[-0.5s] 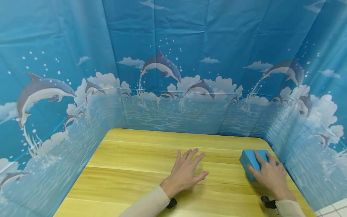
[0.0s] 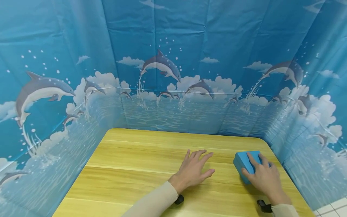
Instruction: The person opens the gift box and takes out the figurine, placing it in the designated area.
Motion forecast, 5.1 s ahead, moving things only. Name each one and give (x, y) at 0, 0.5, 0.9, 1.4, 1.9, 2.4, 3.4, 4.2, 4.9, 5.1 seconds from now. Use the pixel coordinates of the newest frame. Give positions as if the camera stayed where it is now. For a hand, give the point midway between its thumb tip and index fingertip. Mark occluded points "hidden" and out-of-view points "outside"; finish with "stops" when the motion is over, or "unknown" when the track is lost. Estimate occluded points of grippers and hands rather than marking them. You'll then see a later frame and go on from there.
blue gift box lid: (251, 162) (241, 165) (233, 166) (228, 167) (223, 169) (215, 169) (202, 170) (192, 171) stops
blue gift box base: (247, 174) (237, 178) (230, 180) (226, 181) (220, 182) (213, 182) (200, 183) (192, 186) stops
left hand: (220, 161) (226, 163) (231, 162) (230, 163) (224, 165) (216, 166) (200, 169) (190, 174) (190, 166) (191, 167)
right hand: (251, 161) (241, 165) (232, 168) (227, 170) (222, 172) (215, 172) (199, 172) (192, 175) (204, 168) (205, 170)

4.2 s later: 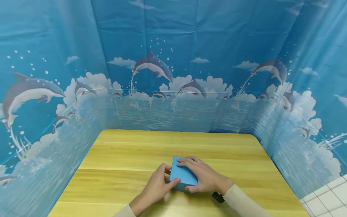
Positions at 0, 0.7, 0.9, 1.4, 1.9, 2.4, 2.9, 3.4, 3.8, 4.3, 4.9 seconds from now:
blue gift box lid: (184, 171) (184, 171) (184, 171) (184, 174) (184, 174) (185, 173) (181, 168) (175, 162) (167, 158) (159, 154) (153, 149)
left hand: (182, 174) (182, 165) (183, 167) (182, 173) (182, 173) (183, 172) (181, 169) (172, 161) (165, 154) (155, 148) (149, 148)
right hand: (185, 175) (196, 168) (198, 170) (198, 172) (198, 172) (198, 170) (197, 163) (191, 155) (184, 152) (177, 149) (172, 149)

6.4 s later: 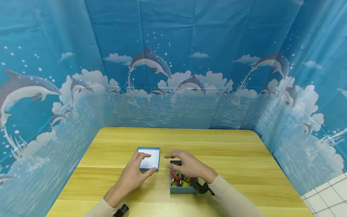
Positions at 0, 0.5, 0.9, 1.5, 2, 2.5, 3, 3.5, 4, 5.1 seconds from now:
red and green figurine: (176, 177) (176, 177) (176, 177) (177, 177) (177, 178) (176, 176) (176, 173) (177, 171) (179, 165) (196, 156)
left hand: (159, 162) (179, 171) (181, 173) stops
right hand: (171, 162) (181, 175) (180, 180) (180, 181) (179, 181) (179, 179) (179, 175) (180, 173) (181, 166) (198, 154)

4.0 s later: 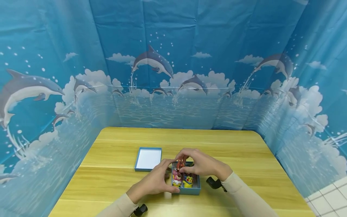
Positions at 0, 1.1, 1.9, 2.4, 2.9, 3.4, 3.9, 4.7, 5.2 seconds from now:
red and green figurine: (181, 165) (198, 156) (208, 152) (208, 153) stops
right hand: (182, 166) (199, 154) (210, 150) (211, 152) (210, 154) (210, 153) (210, 153) (208, 152) (203, 159)

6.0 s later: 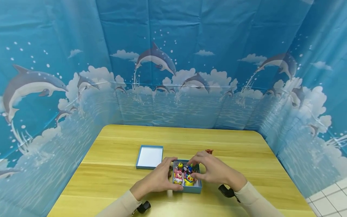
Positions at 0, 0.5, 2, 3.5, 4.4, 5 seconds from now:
yellow and black Pikachu figurine: (189, 178) (190, 178) (189, 178) (192, 175) (194, 169) (197, 162)
right hand: (195, 171) (193, 176) (193, 179) (194, 172) (196, 168) (200, 161)

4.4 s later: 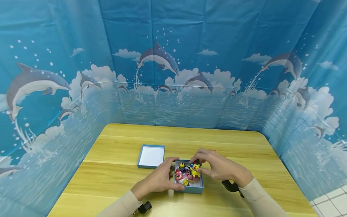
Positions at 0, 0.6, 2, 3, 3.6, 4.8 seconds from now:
yellow and black Pikachu figurine: (196, 169) (199, 162) (221, 148) (228, 151) (225, 155) (224, 154)
right hand: (198, 168) (202, 162) (224, 149) (230, 152) (228, 155) (226, 151)

